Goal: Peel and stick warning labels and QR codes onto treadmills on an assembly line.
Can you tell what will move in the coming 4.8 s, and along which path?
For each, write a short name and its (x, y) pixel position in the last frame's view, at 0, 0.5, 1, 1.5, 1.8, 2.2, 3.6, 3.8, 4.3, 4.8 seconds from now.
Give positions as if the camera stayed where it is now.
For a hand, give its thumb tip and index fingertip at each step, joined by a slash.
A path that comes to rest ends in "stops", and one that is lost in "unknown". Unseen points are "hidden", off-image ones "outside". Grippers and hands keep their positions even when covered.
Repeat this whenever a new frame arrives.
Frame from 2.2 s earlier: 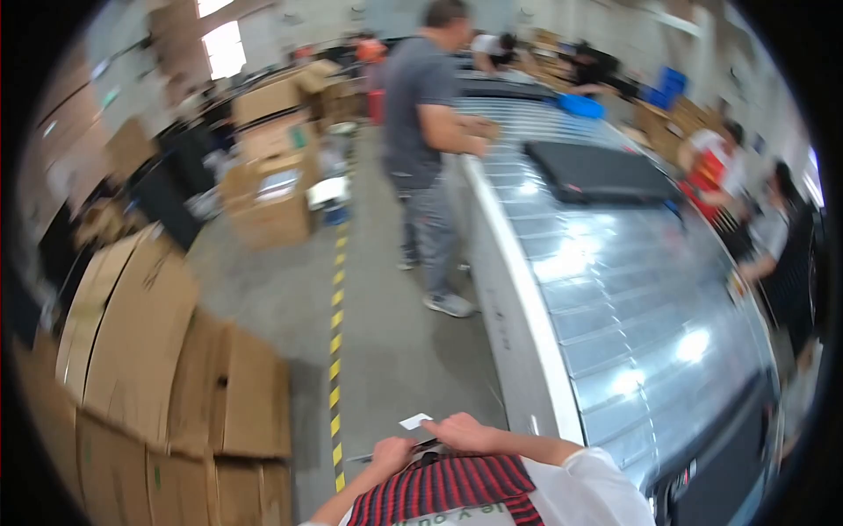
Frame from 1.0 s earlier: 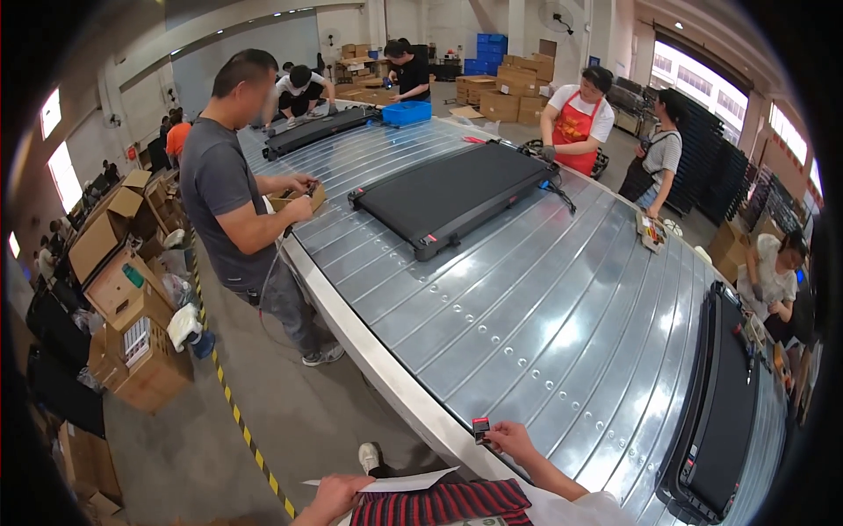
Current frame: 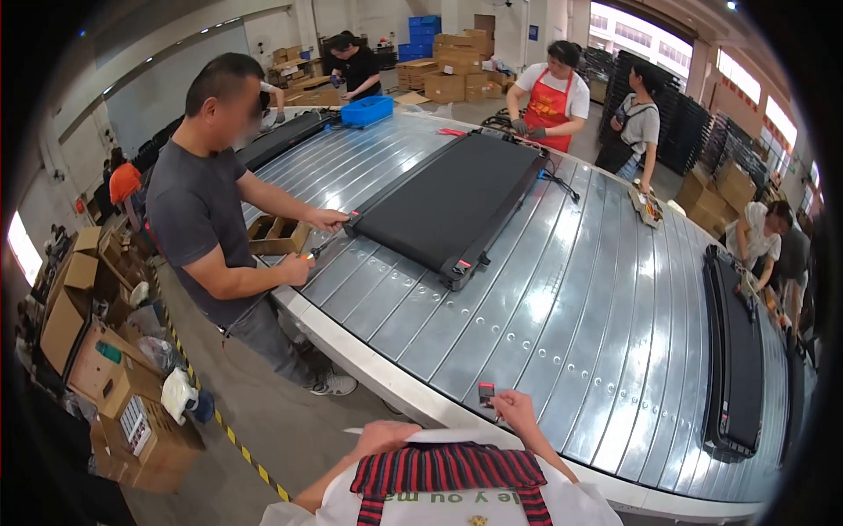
white sticker sheets with warning and QR labels: (428, 435) (442, 385) (418, 335) (400, 316) (417, 301) (437, 283) (436, 277) (435, 280) stops
red and black warning label: (486, 394) (518, 386) (496, 367) (497, 292) (478, 264) stops
left hand: (410, 445)/(421, 431) (406, 380)/(423, 374) (397, 324)/(413, 324) (406, 304)/(407, 307) (417, 292)/(419, 293) (434, 274)/(436, 274) (439, 267)/(441, 267) (444, 271)/(446, 270) (446, 277)/(449, 274) (447, 278)/(449, 275)
right hand: (493, 400)/(493, 402) (520, 393)/(520, 396) (498, 375)/(499, 378) (501, 298)/(500, 302) (481, 269)/(481, 272) (478, 263)/(479, 265) (478, 265)/(479, 267) (478, 265)/(479, 268) stops

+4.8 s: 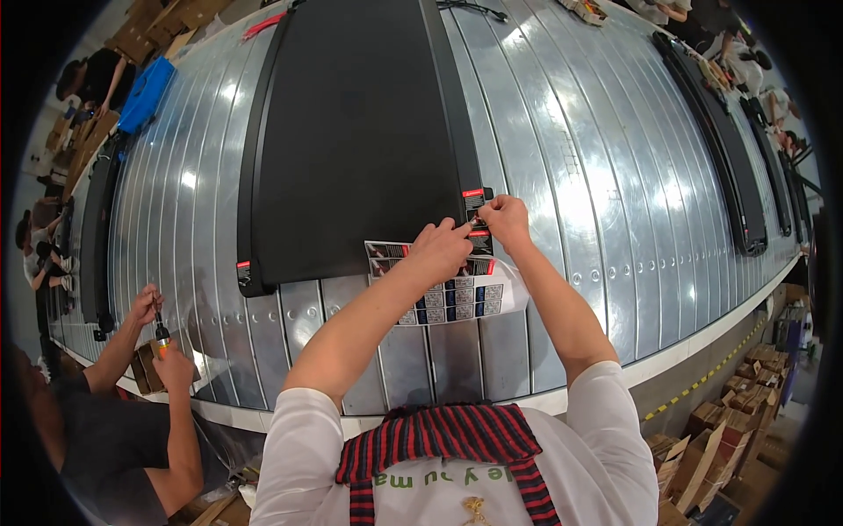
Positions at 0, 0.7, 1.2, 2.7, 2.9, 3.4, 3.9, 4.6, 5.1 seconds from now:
white sticker sheets with warning and QR labels: (448, 288) (447, 291) (373, 281) (274, 418) (300, 429) (245, 453) (186, 447) (184, 397) (197, 393)
blue and white QR code sticker: hidden hidden (405, 243) hidden hidden hidden hidden hidden (179, 402)
left hand: (460, 267)/(458, 257) (456, 266)/(454, 260) (343, 305)/(350, 291) (247, 435)/(243, 386) (290, 428)/(280, 387) (238, 471)/(240, 441) (189, 456)/(186, 422) (180, 369)/(189, 358) (205, 382)/(203, 368)
right hand: (482, 211)/(487, 213) (470, 201)/(496, 198) (466, 247)/(445, 241) (321, 429)/(303, 390) (315, 418)/(305, 393) (261, 448)/(250, 433) (190, 456)/(187, 448) (170, 403)/(166, 404) (186, 398)/(180, 393)

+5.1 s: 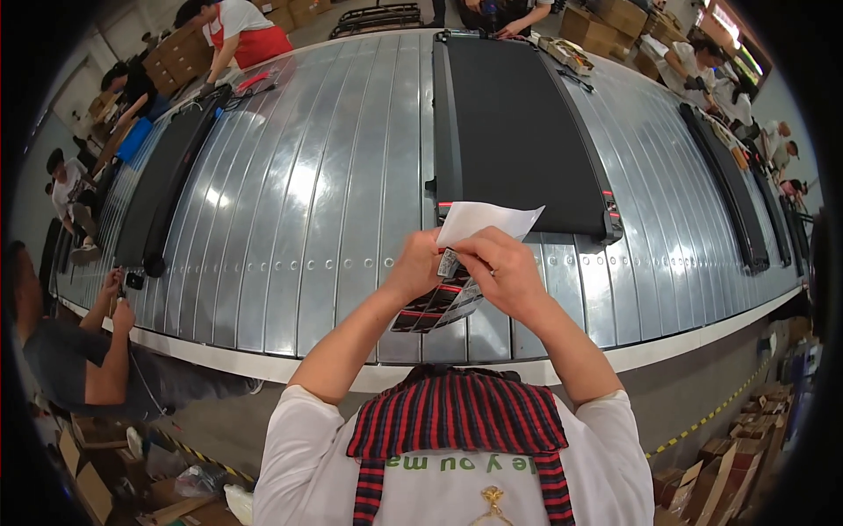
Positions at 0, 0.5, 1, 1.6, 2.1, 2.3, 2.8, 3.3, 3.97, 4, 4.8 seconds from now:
white sticker sheets with warning and QR labels: (461, 263) (397, 299) (386, 266) (400, 249) (403, 246) (404, 244) (411, 239) (409, 243) (346, 227) (342, 228) (317, 279)
blue and white QR code sticker: (448, 263) (479, 223) (450, 193) (450, 196) (450, 196) (450, 196) (449, 194) (448, 196) (445, 188) stops
red and black warning label: hidden hidden hidden hidden hidden hidden hidden hidden (318, 236) (314, 237) (315, 286)
left hand: (464, 259)/(463, 246) (406, 279)/(405, 276) (407, 253)/(410, 254) (417, 236)/(422, 236) (421, 231)/(428, 229) (421, 230)/(424, 229) (431, 224)/(432, 225) (424, 226)/(424, 225) (319, 208)/(325, 210) (316, 209)/(322, 211) (302, 264)/(311, 259)
right hand: (467, 255)/(464, 247) (493, 227)/(494, 229) (458, 192)/(462, 196) (456, 193)/(460, 196) (455, 193)/(458, 197) (455, 193)/(458, 196) (456, 193)/(458, 197) (458, 192)/(459, 182) (411, 198)/(411, 195) (402, 207)/(406, 199) (348, 286)/(351, 274)

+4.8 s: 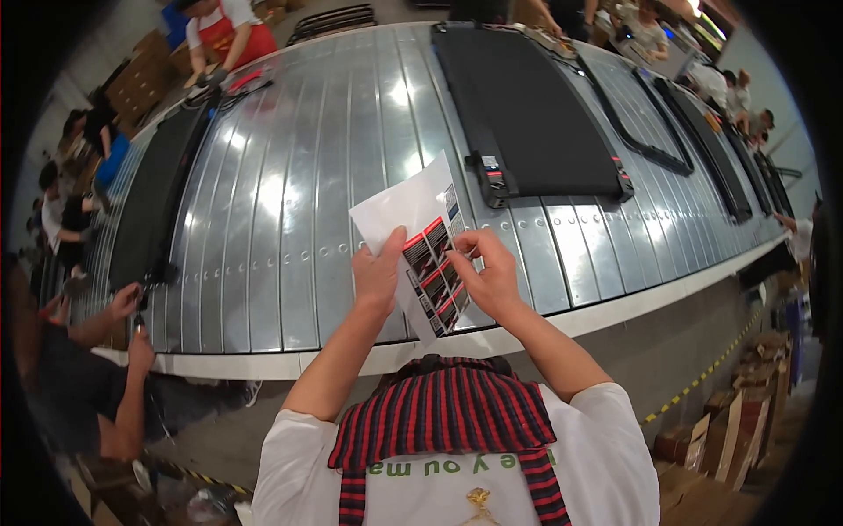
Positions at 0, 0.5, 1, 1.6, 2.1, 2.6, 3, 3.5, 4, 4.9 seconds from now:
white sticker sheets with warning and QR labels: (419, 246) (441, 253) (478, 256) (414, 291) (295, 367) (255, 421) (237, 413) (242, 382) (264, 373) (273, 363)
red and black warning label: (416, 254) hidden hidden (411, 317) (289, 406) (240, 359) (205, 317) (215, 269) (230, 329) (253, 329)
left hand: (400, 231)/(399, 230) (452, 246)/(449, 246) (502, 254)/(494, 258) (404, 309)/(404, 303) (282, 368)/(292, 357) (250, 418)/(255, 405) (213, 417)/(221, 402) (222, 379)/(226, 372) (266, 374)/(269, 365) (267, 372)/(270, 363)
right hand: (458, 248)/(464, 235) (461, 268)/(462, 255) (508, 269)/(503, 262) (420, 313)/(418, 310) (307, 417)/(294, 410) (264, 440)/(253, 441) (240, 358)/(218, 327) (236, 335)/(229, 279) (266, 351)/(231, 329) (290, 351)/(259, 329)

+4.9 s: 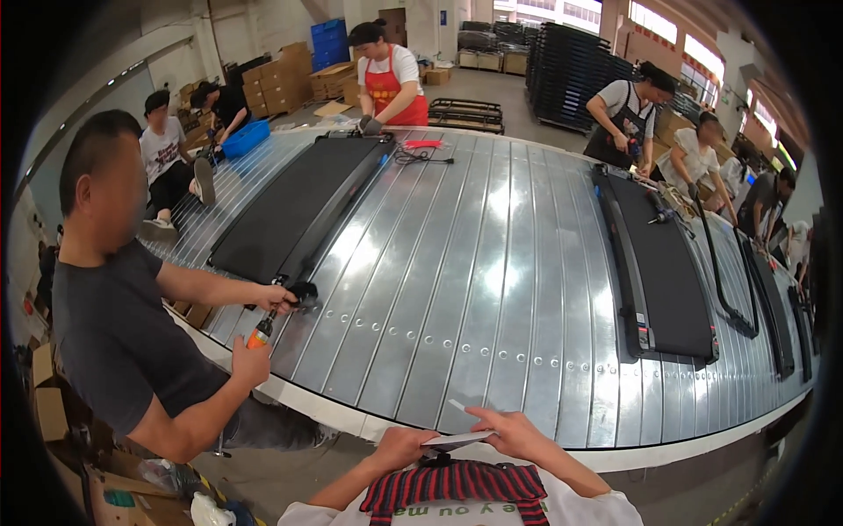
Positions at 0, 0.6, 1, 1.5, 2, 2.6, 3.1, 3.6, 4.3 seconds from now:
white sticker sheets with warning and QR labels: (454, 441) (558, 462) (536, 467) (541, 464) (533, 458) (520, 451) (514, 446) (504, 455) (469, 489)
red and black warning label: (457, 405) (563, 432) (541, 447) (547, 434) (537, 423) (524, 417) hidden hidden hidden
left hand: (431, 444)/(439, 437) (531, 469)/(532, 466) (516, 480)/(513, 475) (520, 472)/(514, 473) (511, 468)/(505, 469) (500, 461)/(491, 462) (493, 457)/(486, 459) (481, 468)/(477, 468) (460, 498)/(451, 499)
right hand: (487, 436)/(471, 409) (582, 456)/(572, 437) (558, 458)/(547, 441) (565, 457)/(557, 438) (554, 446)/(545, 428) (543, 441)/(532, 422) unknown

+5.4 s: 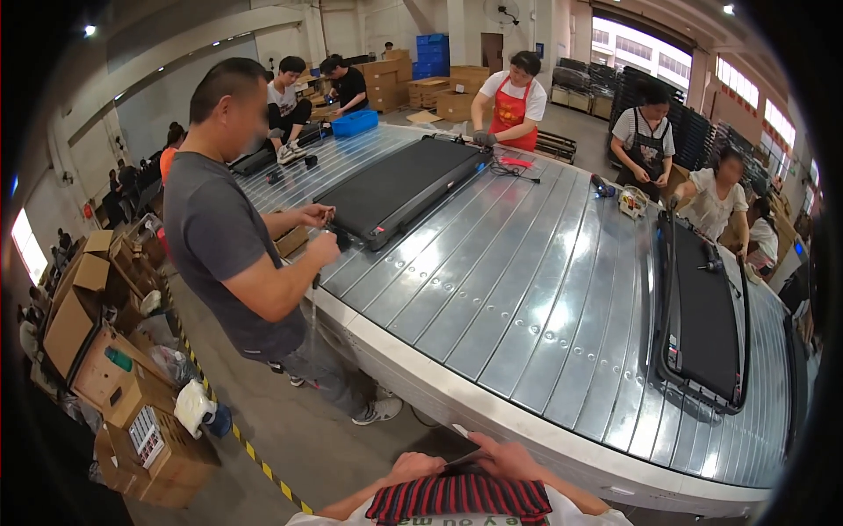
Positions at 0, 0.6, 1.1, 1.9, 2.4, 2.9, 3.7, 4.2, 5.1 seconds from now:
white sticker sheets with warning and QR labels: (461, 460) (578, 452) (606, 440) (589, 423) (593, 419) (592, 421) (587, 421) (581, 417) (567, 412)
red and black warning label: (460, 430) hidden hidden hidden hidden (615, 389) (605, 390) (594, 377) (576, 381)
left hand: (439, 474)/(441, 470) (553, 459)/(545, 459) (583, 446)/(578, 447) (568, 431)/(563, 430) (568, 428)/(564, 424) (561, 428)/(560, 424) (558, 426)/(555, 424) (547, 424)/(546, 421) (538, 417)/(536, 414)
right hand: (481, 462)/(473, 438) (599, 451)/(594, 425) (627, 436)/(623, 411) (610, 420)/(604, 393) (610, 417)/(607, 391) (629, 422)/(625, 394) (613, 419)/(610, 392) (595, 403)/(595, 386) (579, 406)/(576, 389)

